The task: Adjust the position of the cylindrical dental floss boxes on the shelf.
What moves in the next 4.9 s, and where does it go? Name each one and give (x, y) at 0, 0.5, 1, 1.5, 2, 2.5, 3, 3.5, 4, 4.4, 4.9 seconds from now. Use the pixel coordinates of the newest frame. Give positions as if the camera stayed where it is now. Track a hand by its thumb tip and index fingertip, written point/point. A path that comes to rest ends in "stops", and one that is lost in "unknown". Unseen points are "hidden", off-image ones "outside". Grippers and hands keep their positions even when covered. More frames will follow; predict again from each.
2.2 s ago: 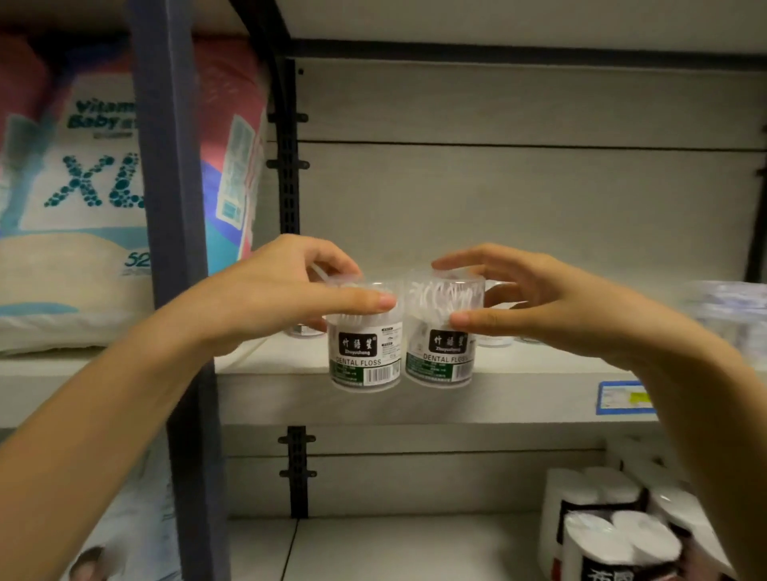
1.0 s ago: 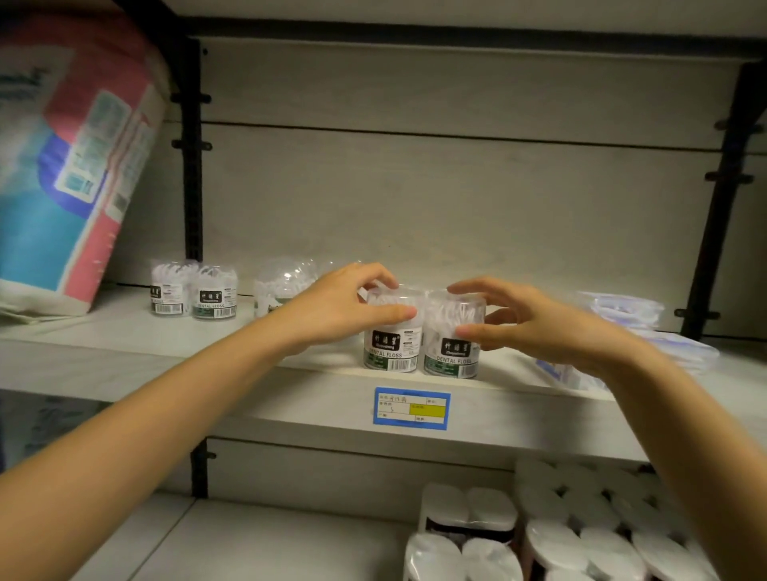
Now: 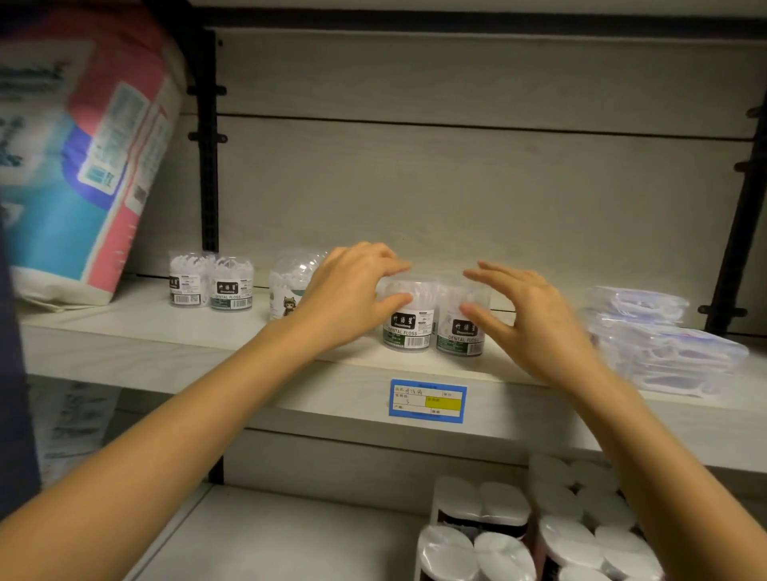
cylindrical dental floss box with black and green label: (188, 280) (188, 280) (188, 280) (189, 284) (137, 254) (127, 276) (362, 297) (405, 321) (407, 324) stops
cylindrical dental floss box with black and green label: (231, 284) (231, 284) (231, 284) (231, 286) (154, 242) (156, 283) (453, 307) (474, 325) (469, 331) (474, 331) (533, 333)
left hand: (414, 285)/(415, 254) (192, 327)/(198, 327) (186, 227)/(189, 214) (200, 261)/(186, 247) (152, 222)/(147, 234) (113, 242)/(155, 232) (394, 262)/(358, 247) (440, 292)/(401, 265) (405, 300)/(410, 269) (407, 309)/(415, 272) (592, 362)/(573, 347)
right hand: (462, 300)/(462, 270) (361, 377)/(360, 366) (191, 240)/(210, 226) (221, 276)/(254, 252) (134, 226)/(189, 204) (131, 265)/(209, 234) (447, 291)/(461, 247) (462, 311)/(478, 276) (490, 314)/(484, 277) (488, 317)/(487, 282) (743, 398)/(736, 377)

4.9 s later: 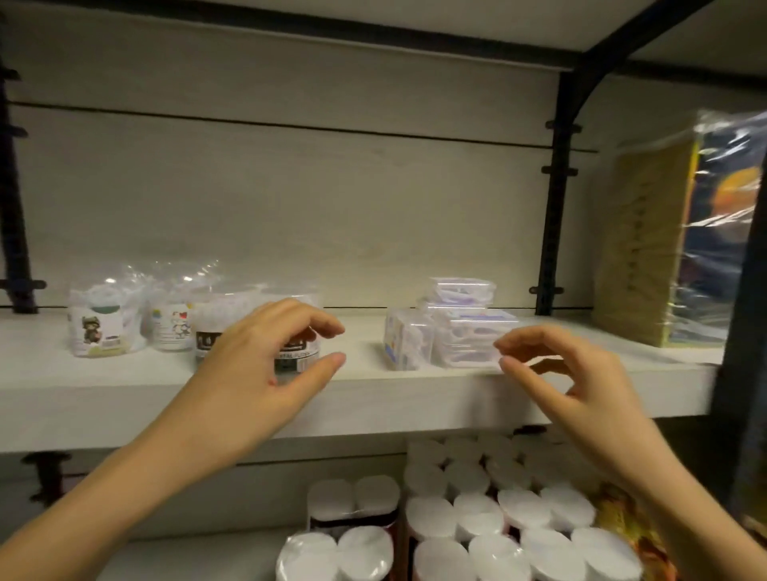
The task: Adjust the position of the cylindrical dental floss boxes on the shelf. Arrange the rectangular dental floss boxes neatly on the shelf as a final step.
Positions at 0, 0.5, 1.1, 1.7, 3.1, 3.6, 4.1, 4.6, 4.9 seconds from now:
rectangular clear floss box with purple label: (407, 339) (404, 332) (399, 325) (399, 323) (443, 308) (438, 312) (431, 296) (394, 305) (377, 322)
rectangular clear floss box with purple label: (476, 326) (476, 326) (476, 326) (511, 326) (572, 320) stops
rectangular clear floss box with purple label: (470, 353) (470, 353) (470, 353) (505, 350) (511, 351) stops
left hand: (355, 350)/(351, 337) (459, 336)/(389, 299) (398, 331)/(384, 313) (361, 350)/(378, 315) (389, 313)/(407, 295) (437, 290)/(438, 272) (404, 272)/(388, 234) (374, 278)/(370, 268) (357, 302)/(352, 296)
right hand: (496, 365)/(489, 347) (497, 341)/(477, 296) (510, 324)/(499, 277) (489, 357)/(485, 309) (467, 333)/(423, 280) (449, 327)/(405, 277) (427, 286)/(410, 263) (388, 292)/(377, 276) (391, 315)/(370, 299)

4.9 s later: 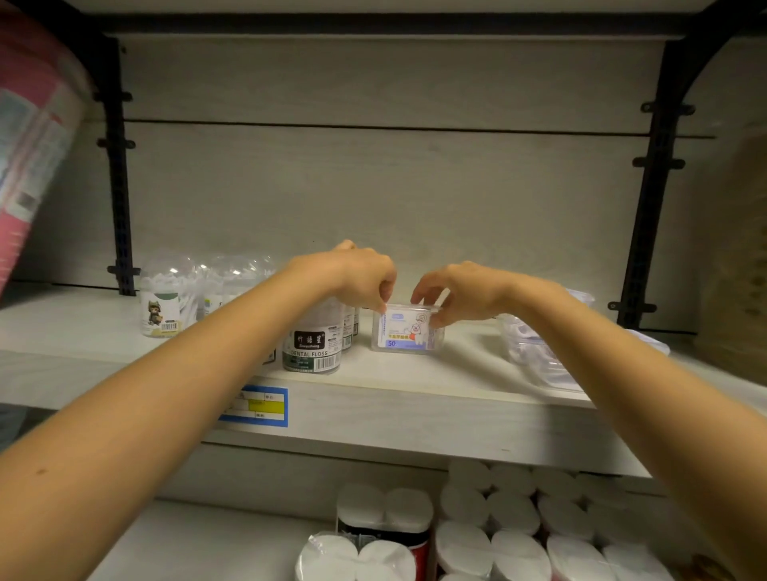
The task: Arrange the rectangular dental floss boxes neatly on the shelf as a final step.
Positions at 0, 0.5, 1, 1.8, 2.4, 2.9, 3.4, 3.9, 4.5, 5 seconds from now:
rectangular clear floss box with purple label: (518, 300) (518, 300) (558, 300) (532, 267) (477, 277) (493, 291) (473, 329) (500, 334) stops
rectangular clear floss box with purple label: (635, 348) (635, 348) (635, 348) (635, 348) (635, 348) (635, 348) (635, 348) (635, 348) (693, 323) (534, 319)
left hand: (393, 305)/(390, 299) (375, 304)/(375, 294) (515, 286)/(487, 303) (488, 260)/(490, 245) (441, 268)/(440, 249) (459, 279)/(459, 259) (448, 312)/(446, 298) (538, 292)/(530, 295) (614, 330)/(604, 323) (462, 307)/(473, 286)
right hand: (429, 321)/(409, 304) (416, 316)/(401, 290) (569, 282)/(583, 300) (559, 254)/(538, 254) (513, 363)/(506, 357) (501, 284)/(489, 267) (484, 319)/(475, 310) (633, 265)/(621, 263) (678, 323)/(663, 301) (541, 326)/(549, 293)

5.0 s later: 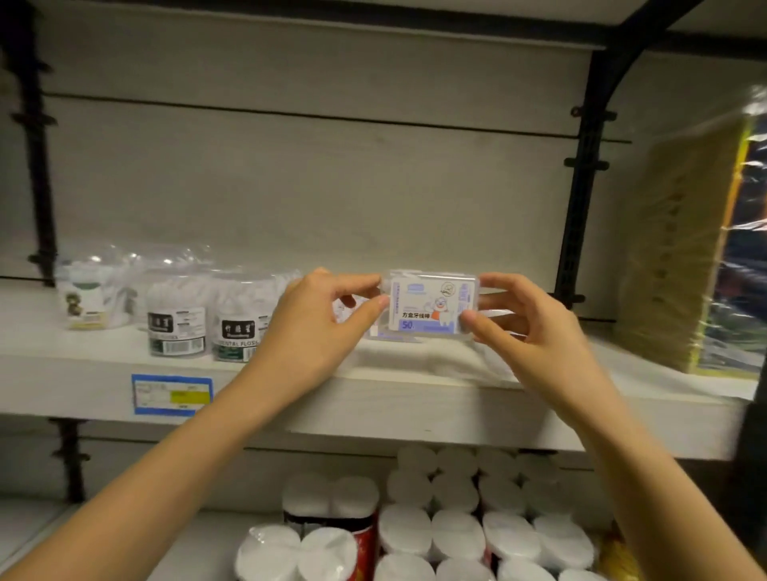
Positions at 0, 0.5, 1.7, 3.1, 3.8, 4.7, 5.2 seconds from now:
rectangular clear floss box with purple label: (430, 303) (347, 337) (332, 323) stops
rectangular clear floss box with purple label: (491, 356) (491, 356) (491, 356) (475, 329) (406, 310) (405, 334) (405, 334)
left hand: (388, 295)/(400, 275) (316, 325)/(305, 305) (477, 332)/(464, 351) (456, 327)/(448, 296) (373, 294)/(374, 280) (402, 295)/(402, 280) (510, 312)/(479, 295)
right hand: (462, 313)/(470, 282) (376, 340)/(379, 309) (560, 322)/(560, 331) (475, 312)/(469, 261) (435, 308)/(432, 281) (452, 300)/(452, 276) (539, 300)/(539, 313)

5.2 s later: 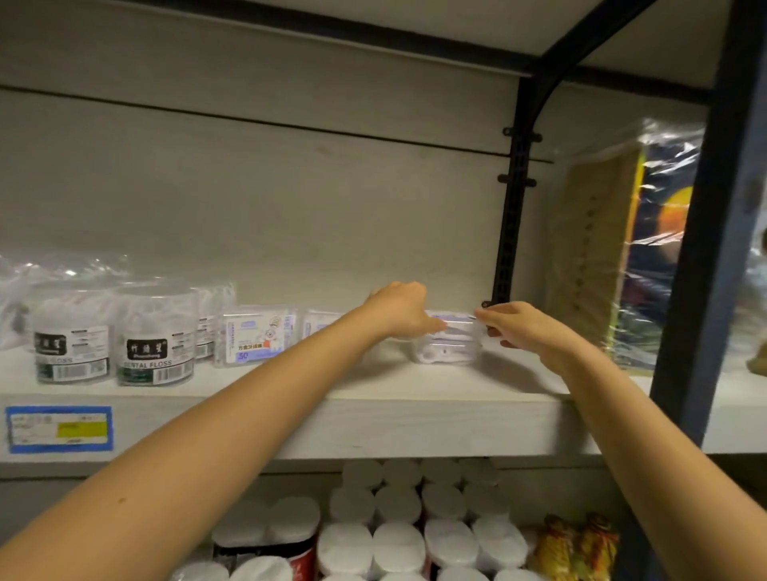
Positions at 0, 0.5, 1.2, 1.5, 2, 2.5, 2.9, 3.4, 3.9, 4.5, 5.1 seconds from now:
rectangular clear floss box with purple label: (258, 335) (258, 335) (258, 335) (261, 331) (267, 324) (271, 319) (264, 323) (264, 323) (264, 323) hidden hidden
rectangular clear floss box with purple label: (451, 325) (456, 291) (333, 318) (261, 348) (242, 354) stops
rectangular clear floss box with purple label: (447, 350) (447, 350) (447, 350) (447, 350) (447, 350) (447, 350) (447, 350) (447, 350) (468, 332) (397, 349) (314, 358)
left hand: (443, 322)/(415, 305) (447, 312)/(434, 259) (283, 303)/(299, 276) (216, 329)/(235, 311) (211, 309)/(221, 311) (258, 322)/(270, 308) (266, 301)/(274, 299) (412, 315)/(413, 324) (439, 311)/(431, 301) (296, 316)/(317, 303) (186, 301)/(210, 292)
right hand: (470, 309)/(472, 321) (483, 295)/(478, 281) (360, 321)/(372, 285) (283, 349)/(298, 316) (279, 334)/(286, 315) (343, 338)/(343, 310) (387, 308)/(387, 290) (457, 355)/(455, 310) (477, 364)/(473, 299) (414, 350)/(413, 312) (342, 339)/(344, 305)

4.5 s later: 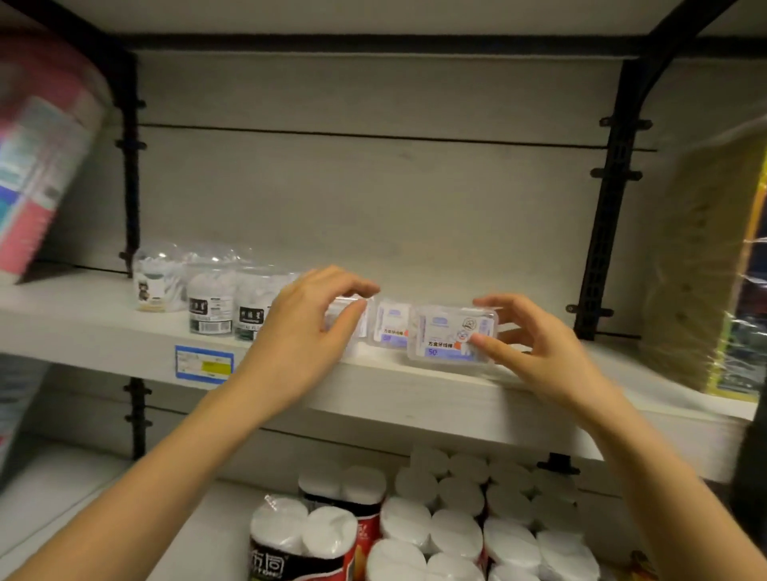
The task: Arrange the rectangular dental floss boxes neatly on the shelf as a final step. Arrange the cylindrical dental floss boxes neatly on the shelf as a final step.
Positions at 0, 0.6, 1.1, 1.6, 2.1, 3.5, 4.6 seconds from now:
rectangular clear floss box with purple label: (394, 323) (394, 323) (417, 312) (415, 310) (411, 309) hidden hidden
rectangular clear floss box with purple label: (453, 334) (389, 336) stops
left hand: (364, 296)/(383, 287) (286, 279)/(303, 274) (349, 290)/(346, 302) (364, 297)/(363, 299) (358, 296)/(360, 298) (190, 281)/(210, 265) (249, 243)/(262, 256)
right hand: (469, 337)/(471, 302) (403, 319)/(409, 293) (402, 295)/(400, 290) (401, 298)/(396, 298) (393, 299)/(389, 304) (218, 278)/(242, 263) (272, 227)/(291, 256)

